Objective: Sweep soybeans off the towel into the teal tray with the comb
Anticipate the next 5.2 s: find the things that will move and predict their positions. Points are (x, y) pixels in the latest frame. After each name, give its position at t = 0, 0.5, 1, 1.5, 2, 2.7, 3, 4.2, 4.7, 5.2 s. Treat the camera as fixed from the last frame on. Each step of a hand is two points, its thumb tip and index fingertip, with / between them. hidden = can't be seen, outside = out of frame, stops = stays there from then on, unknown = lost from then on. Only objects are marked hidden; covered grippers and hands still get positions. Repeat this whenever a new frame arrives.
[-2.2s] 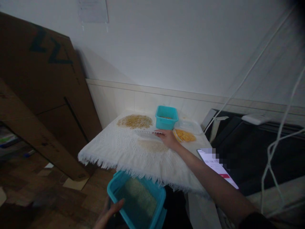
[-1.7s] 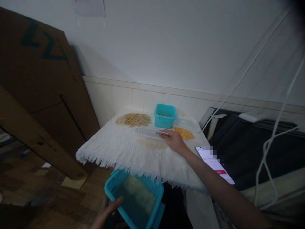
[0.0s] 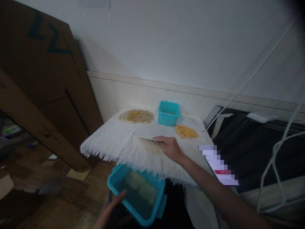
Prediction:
teal plastic tray with side latches: (137, 193) (139, 195) (138, 195) (140, 195) (141, 194) (142, 194) (144, 194) (144, 190) (142, 190) (146, 190)
white slotted plastic comb: (149, 139) (148, 135) (166, 137) (188, 145) (190, 158) (183, 153) (177, 158) (177, 169) (164, 158) (156, 171)
left hand: (127, 186)/(115, 182) (129, 187)/(119, 181) (129, 188)/(119, 182) (133, 189)/(121, 180) (133, 189)/(123, 179) (134, 189)/(124, 180) (136, 189)/(126, 181) (137, 187)/(127, 180) (136, 185)/(127, 179) (139, 186)/(128, 179)
right hand: (158, 142)/(150, 140) (157, 136)/(150, 134) (174, 143)/(168, 140) (196, 150)/(198, 142) (199, 158)/(202, 151) (197, 160)/(189, 153) (199, 173)/(184, 164) (203, 184)/(186, 175) (185, 170)/(171, 163) (185, 182)/(166, 178)

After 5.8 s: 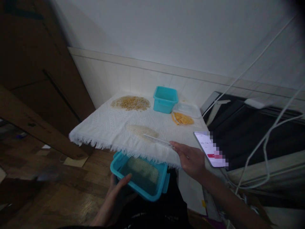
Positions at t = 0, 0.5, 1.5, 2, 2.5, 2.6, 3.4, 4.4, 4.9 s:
teal plastic tray with side latches: (139, 175) (137, 173) (135, 173) (136, 174) (132, 172) (132, 171) (130, 171) (136, 175) (137, 174)
white slotted plastic comb: (158, 141) (148, 139) (157, 144) (152, 162) (147, 153) (145, 157) (157, 144) (160, 153) (154, 145)
left hand: (131, 171)/(122, 165) (129, 170)/(119, 165) (127, 169)/(118, 164) (127, 169)/(119, 164) (124, 168)/(115, 162) (124, 168)/(114, 162) (123, 168)/(114, 162) (128, 170)/(119, 162) (128, 169)/(120, 162)
right hand: (178, 148)/(165, 145) (169, 146)/(157, 142) (180, 152)/(165, 148) (184, 171)/(166, 169) (175, 163)/(155, 158) (175, 167)/(155, 163) (180, 156)/(165, 150) (187, 166)/(172, 158) (175, 154)/(161, 147)

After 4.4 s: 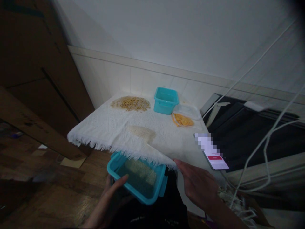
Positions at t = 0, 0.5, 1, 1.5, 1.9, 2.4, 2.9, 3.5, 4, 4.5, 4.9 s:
teal plastic tray with side latches: (136, 177) (137, 176) (134, 177) (135, 175) (135, 175) (133, 175) (133, 174) (131, 172) stops
white slotted plastic comb: (162, 155) (156, 147) (140, 162) (171, 148) (154, 141) (139, 165) (169, 144) (142, 139) (128, 149) (166, 142) (163, 140)
left hand: (128, 172)/(118, 164) (129, 172)/(119, 163) (126, 171)/(117, 163) (126, 170)/(117, 164) (126, 170)/(116, 164) (125, 169)/(116, 162) (125, 169)/(115, 162) (121, 168)/(113, 161) stops
right hand: (189, 169)/(173, 161) (177, 156)/(163, 149) (172, 174)/(152, 168) (188, 152)/(180, 147) (171, 145)/(162, 142) (172, 175)/(154, 175) (185, 146)/(179, 142) (161, 144)/(150, 141) (151, 158)/(135, 153) (183, 143)/(176, 140) (176, 140)/(171, 137)

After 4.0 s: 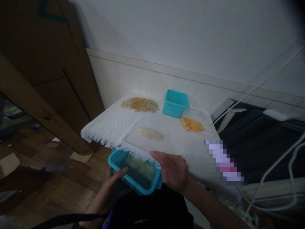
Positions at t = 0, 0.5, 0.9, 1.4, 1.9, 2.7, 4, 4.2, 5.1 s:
white slotted plastic comb: (138, 149) (176, 146) (173, 143) (153, 137) (148, 137) (167, 147) (152, 152) (150, 152) (186, 147)
right hand: (161, 161)/(146, 155) (194, 149)/(187, 145) (187, 144)/(181, 141) (168, 138)/(159, 133) (165, 140)/(156, 136) (184, 153)/(174, 147) (179, 164)/(162, 162) (177, 161)/(160, 158) (199, 150)/(196, 146)

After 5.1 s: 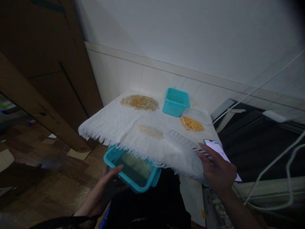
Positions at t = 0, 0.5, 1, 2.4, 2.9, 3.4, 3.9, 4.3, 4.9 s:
white slotted plastic comb: (186, 146) (173, 143) (167, 140) (174, 152) (170, 151) (163, 155) (177, 146) (161, 142) (150, 155)
left hand: (123, 165)/(118, 156) (124, 165)/(118, 156) (126, 164)/(118, 156) (131, 165)/(120, 157) (131, 164)/(120, 156) (127, 164)/(119, 155) (127, 164)/(119, 154) (126, 163)/(119, 153) (124, 162)/(118, 154)
right hand: (199, 149)/(195, 145) (190, 147)/(184, 143) (181, 145)/(174, 140) (196, 162)/(184, 157) (194, 165)/(178, 160) (196, 169)/(178, 166) (195, 153)/(187, 148) (181, 151)/(168, 144) (178, 166)/(161, 161)

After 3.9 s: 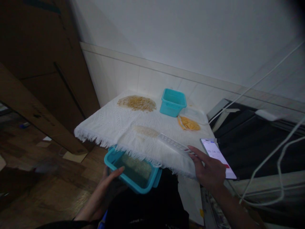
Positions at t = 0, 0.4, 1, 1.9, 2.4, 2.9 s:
white slotted plastic comb: (174, 146) (158, 143) (148, 156) (171, 147) (181, 142) (164, 146)
right hand: (192, 152)/(184, 148) (178, 151)/(166, 145) (176, 166)/(158, 162) (190, 154)/(182, 149) (192, 143)/(189, 139) (182, 149)/(173, 147)

